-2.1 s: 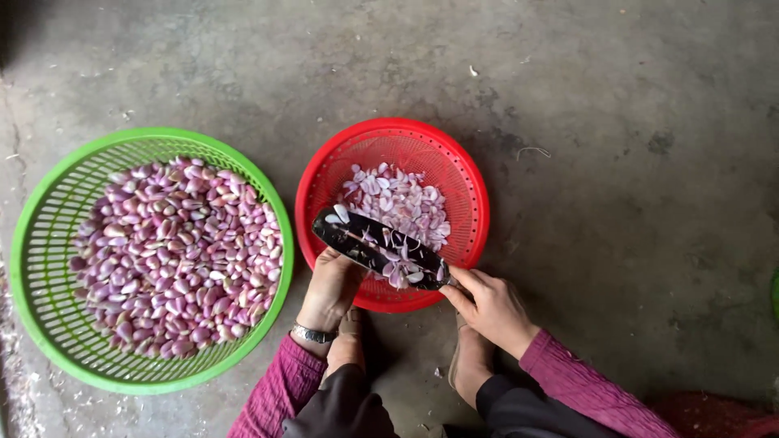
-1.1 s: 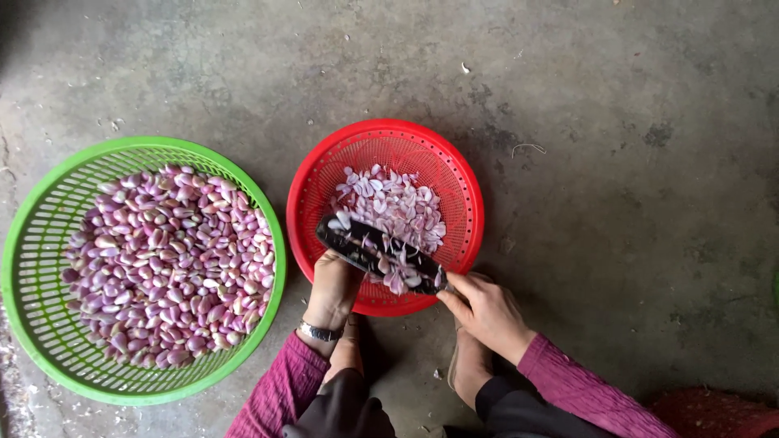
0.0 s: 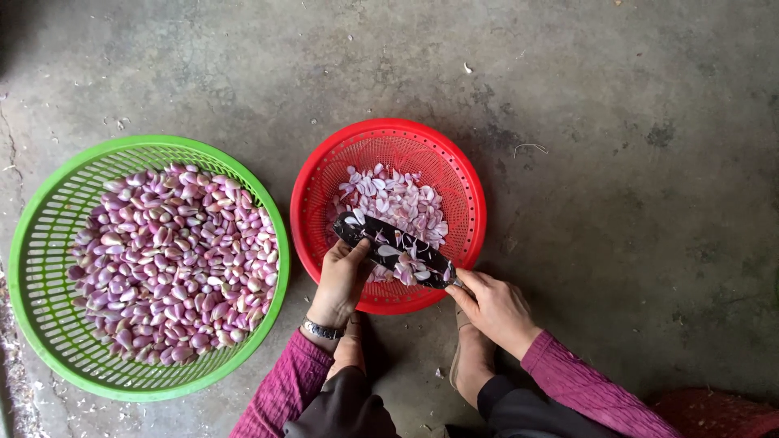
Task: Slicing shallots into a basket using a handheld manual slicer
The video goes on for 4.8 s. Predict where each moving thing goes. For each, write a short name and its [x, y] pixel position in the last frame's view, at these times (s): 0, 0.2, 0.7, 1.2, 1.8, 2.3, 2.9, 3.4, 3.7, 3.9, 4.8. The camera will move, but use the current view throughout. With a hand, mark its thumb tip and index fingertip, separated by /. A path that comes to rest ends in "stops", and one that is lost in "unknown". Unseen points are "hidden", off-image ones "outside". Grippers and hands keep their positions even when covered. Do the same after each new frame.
black handheld slicer: [394, 249] [395, 250] [413, 234] [409, 241] [380, 248] [386, 239] [388, 247] [395, 247] [409, 240] [407, 236] [377, 248]
left hand: [369, 238]/[372, 235] [374, 241]/[376, 244] [278, 226]/[283, 217] [253, 215]/[247, 210] [364, 243]/[361, 234] [360, 227]/[375, 223] [363, 231]/[366, 226] [362, 237]/[358, 227] [287, 227]/[298, 217] [234, 185]/[225, 189] [364, 254]/[362, 245]
right hand: [451, 288]/[452, 271] [451, 288]/[453, 270] [457, 283]/[456, 285] [456, 289]/[450, 289] [441, 290]/[439, 273] [444, 283]/[444, 267] [445, 286]/[447, 271] [443, 286]/[446, 279] [453, 287]/[452, 286] [451, 282]/[452, 281] [437, 290]/[437, 275]

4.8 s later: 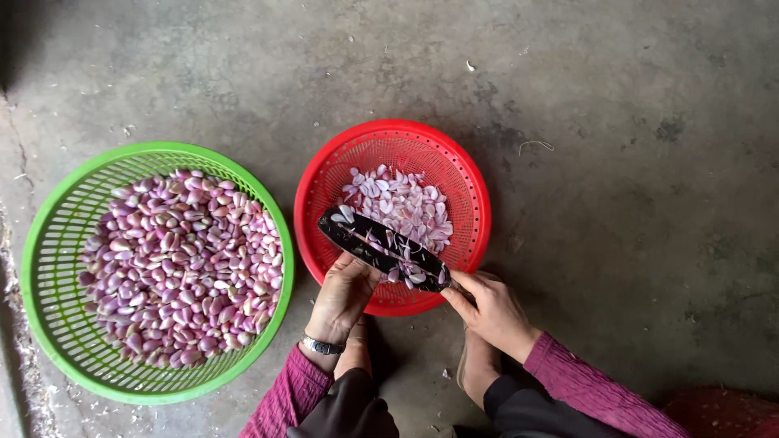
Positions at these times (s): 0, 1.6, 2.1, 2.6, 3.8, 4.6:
black handheld slicer: [385, 249] [398, 242] [393, 250] [394, 246] [400, 252] [412, 243]
left hand: [372, 256]/[369, 247] [382, 252]/[383, 249] [362, 253]/[365, 249] [373, 239]/[379, 239] [378, 235]/[377, 235] [245, 205]/[243, 198]
right hand: [445, 291]/[445, 275] [452, 283]/[454, 271] [450, 285]/[451, 272] [450, 288]/[452, 275] [455, 289]/[458, 270] [453, 287]/[451, 294]

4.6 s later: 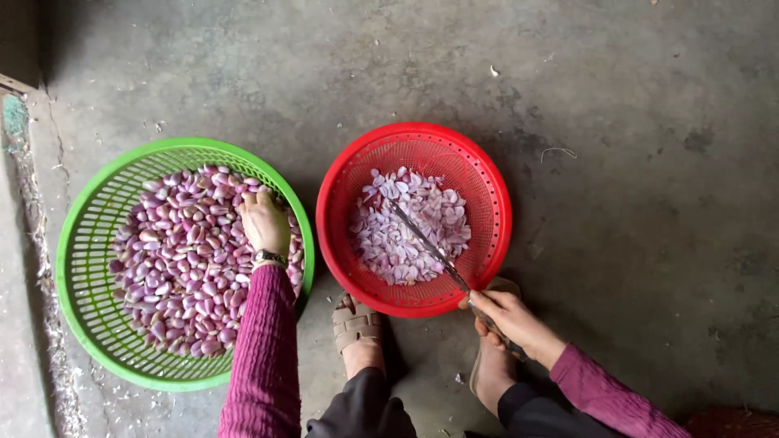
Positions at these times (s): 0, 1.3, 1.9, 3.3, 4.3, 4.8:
black handheld slicer: [430, 247] [409, 250] [412, 243] [413, 255] [411, 262] [423, 250]
left hand: [267, 202]/[265, 195] [387, 246]/[391, 243] [363, 215]/[396, 224] [396, 248]/[395, 247] [388, 253]/[384, 250] [390, 253]/[381, 236]
right hand: [470, 293]/[467, 300] [465, 290]/[464, 279] [467, 287]/[468, 274] [467, 294]/[470, 277] [465, 298]/[469, 279] [470, 294]/[472, 284]

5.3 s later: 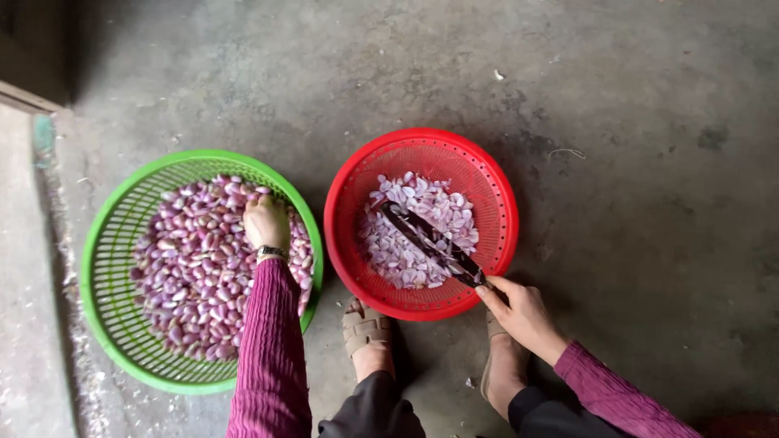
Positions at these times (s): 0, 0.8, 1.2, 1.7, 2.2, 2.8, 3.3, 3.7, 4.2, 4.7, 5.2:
black handheld slicer: [432, 243] [411, 252] [414, 248] [416, 252] [418, 248] [420, 252] [440, 236] [446, 232] [436, 244] [412, 247] [412, 246]
left hand: [281, 201]/[274, 203] [400, 260]/[399, 248] [402, 268]/[403, 263] [394, 254]/[399, 252] [399, 241]/[387, 236] [395, 245]/[396, 247] [261, 190]/[261, 188] [266, 194]/[261, 190] [277, 208]/[275, 202] [359, 228]/[361, 225] [396, 243]/[395, 242]
right hand: [479, 286]/[482, 280] [468, 292]/[466, 275] [471, 288]/[470, 272] [471, 289]/[469, 277] [474, 288]/[474, 272] [476, 289]/[478, 273] [485, 284]/[490, 275] [486, 284]/[482, 283] [480, 287]/[484, 282] [467, 288]/[464, 272] [472, 288]/[470, 270]

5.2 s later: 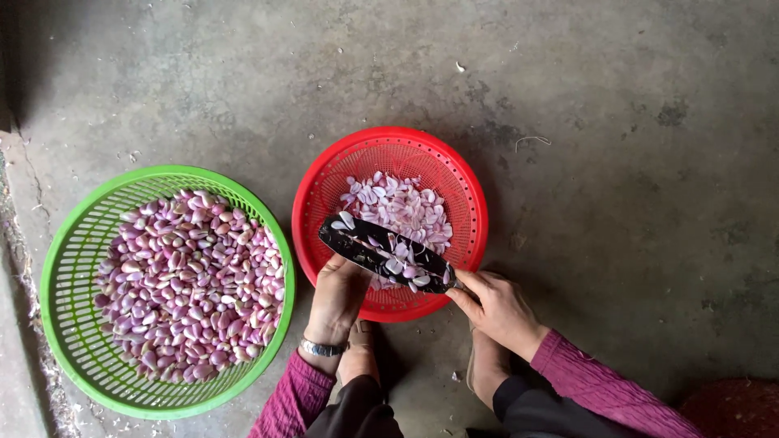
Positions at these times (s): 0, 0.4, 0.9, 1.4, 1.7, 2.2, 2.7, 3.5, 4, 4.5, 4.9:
black handheld slicer: [387, 253] [391, 248] [395, 247] [397, 249] [397, 251] [397, 252] [396, 253] [397, 259] [410, 246] [399, 249] [376, 254]
left hand: [371, 252]/[370, 250] [356, 255]/[357, 252] [369, 243]/[374, 241] [372, 249]/[368, 238] [372, 252]/[368, 241] [369, 251]/[365, 244] [368, 247]/[367, 237] [373, 251]/[373, 243] [242, 214]/[238, 212] [256, 229]/[244, 223] [360, 256]/[357, 248]

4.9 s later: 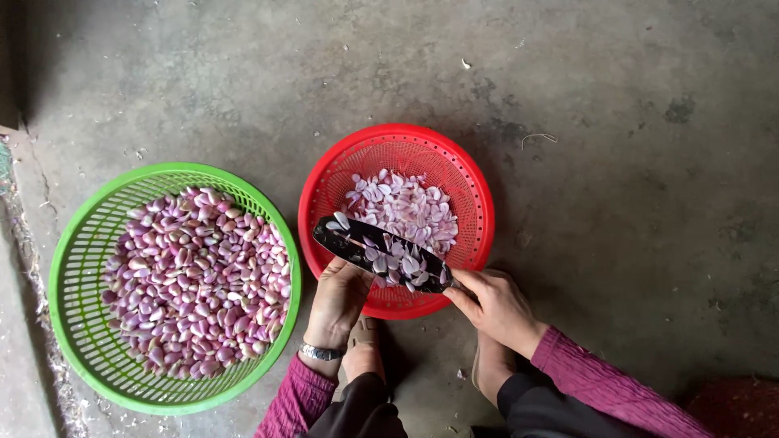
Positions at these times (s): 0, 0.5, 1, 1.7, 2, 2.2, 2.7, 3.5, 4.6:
black handheld slicer: [383, 253] [388, 251] [396, 242] [404, 253] [423, 239] [420, 237] [390, 240] [387, 252] [391, 261]
left hand: [368, 256]/[364, 247] [371, 249]/[373, 244] [367, 248]/[374, 247] [377, 244]/[375, 240] [337, 257]/[343, 229] [241, 235]/[247, 228] [300, 246]/[305, 238] [350, 241]/[361, 238] [355, 249]/[355, 248]
right hand: [445, 290]/[445, 273] [448, 287]/[449, 272] [456, 283]/[454, 266] [461, 289]/[464, 270] [472, 284]/[475, 270] [470, 282]/[472, 268] [449, 283]/[445, 268] [448, 288]/[446, 273] [446, 292]/[448, 274]

